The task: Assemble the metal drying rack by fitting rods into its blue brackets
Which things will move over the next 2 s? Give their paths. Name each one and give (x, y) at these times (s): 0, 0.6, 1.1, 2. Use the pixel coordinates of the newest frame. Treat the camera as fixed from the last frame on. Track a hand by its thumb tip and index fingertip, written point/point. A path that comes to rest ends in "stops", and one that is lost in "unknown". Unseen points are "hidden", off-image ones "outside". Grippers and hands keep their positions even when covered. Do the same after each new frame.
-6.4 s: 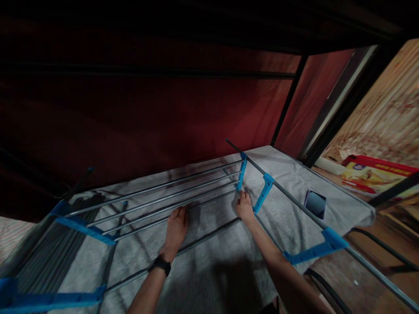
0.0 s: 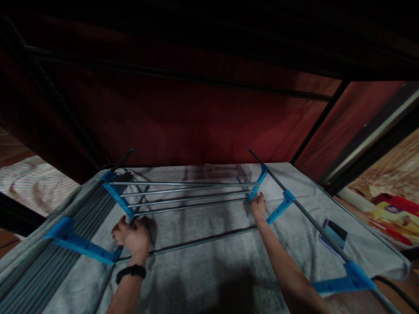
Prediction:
metal drying rack with blue brackets: (196, 209) (199, 204) stops
left hand: (141, 218)/(135, 214) (217, 184)/(225, 184) (218, 178)/(229, 173) (217, 178)/(227, 173)
right hand: (253, 196)/(260, 189) (253, 185)/(259, 175) (256, 179)/(258, 171) (255, 178)/(258, 168)

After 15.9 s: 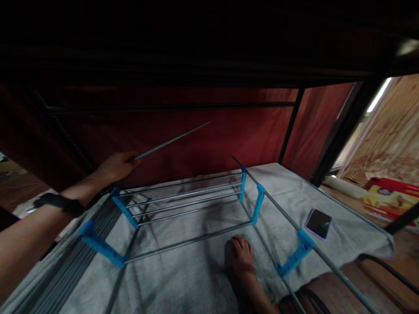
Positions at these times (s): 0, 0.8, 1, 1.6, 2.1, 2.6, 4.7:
gray metal rod: (134, 159) (183, 233) (186, 244) (191, 235) (191, 230) (189, 223) (196, 215)
left hand: (136, 147)/(137, 158) (180, 240)/(184, 234) (182, 248)/(185, 244) (188, 243)/(191, 236) (187, 238)/(189, 231) (185, 231)/(186, 224) (192, 223)/(192, 217)
right hand: (236, 251)/(229, 242) (234, 241)/(233, 234) (234, 225)/(233, 223) (241, 206)/(241, 205) (240, 203)/(241, 207) (241, 203)/(242, 207) (221, 230)/(213, 215)

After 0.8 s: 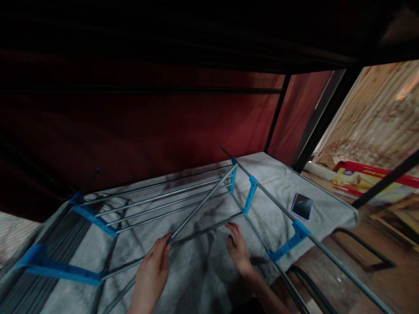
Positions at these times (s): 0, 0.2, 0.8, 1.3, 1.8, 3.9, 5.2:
metal drying rack with blue brackets: (183, 213) (183, 213) (183, 213) (183, 213) (183, 213) (183, 213) (176, 223)
gray metal rod: (172, 238) (176, 248) (181, 240) (181, 235) (177, 227) (186, 217) (187, 216)
left hand: (168, 247)/(172, 238) (171, 254)/(175, 248) (178, 249)/(181, 240) (177, 245)/(178, 235) (174, 237)/(174, 227) (181, 227)/(180, 219) (57, 251)/(53, 258)
right hand: (227, 236)/(225, 229) (227, 221)/(225, 218) (235, 202)/(233, 200) (233, 199)/(233, 202) (234, 199)/(234, 203) (215, 230)/(205, 217) (205, 217)/(191, 213)

